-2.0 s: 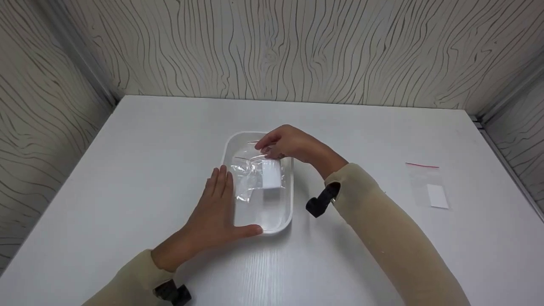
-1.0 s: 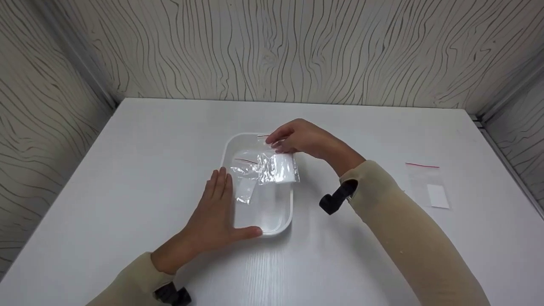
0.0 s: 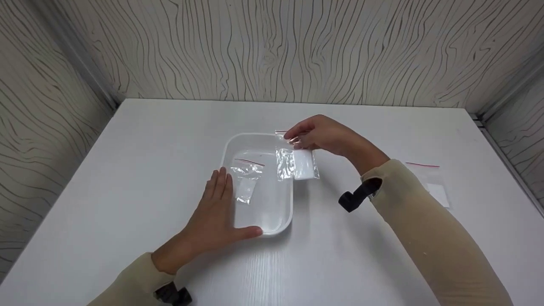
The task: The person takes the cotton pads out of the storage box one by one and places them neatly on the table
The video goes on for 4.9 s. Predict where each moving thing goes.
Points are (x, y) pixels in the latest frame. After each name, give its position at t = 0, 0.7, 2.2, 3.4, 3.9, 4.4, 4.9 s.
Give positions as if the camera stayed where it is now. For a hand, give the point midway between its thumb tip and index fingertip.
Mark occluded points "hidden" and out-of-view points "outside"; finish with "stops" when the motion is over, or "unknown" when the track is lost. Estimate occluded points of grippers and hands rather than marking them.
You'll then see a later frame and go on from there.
clear zip bag with white cotton pad: (297, 157) (311, 159) (353, 168) (379, 172) (387, 176) (389, 180) (389, 181)
right hand: (297, 151) (311, 152) (352, 162) (380, 166) (387, 170) stops

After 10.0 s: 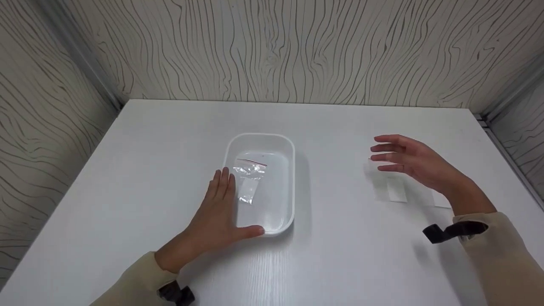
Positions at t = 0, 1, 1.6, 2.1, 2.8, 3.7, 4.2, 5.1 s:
right hand: (385, 157) (372, 162) (363, 160) (355, 158) (341, 153) (313, 152) (299, 154) (276, 157)

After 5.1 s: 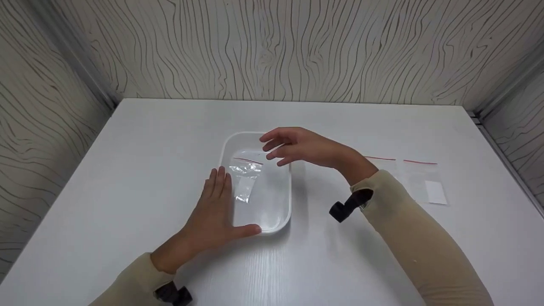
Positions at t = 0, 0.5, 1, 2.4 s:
right hand: (273, 156) (263, 161) (257, 161) (253, 163)

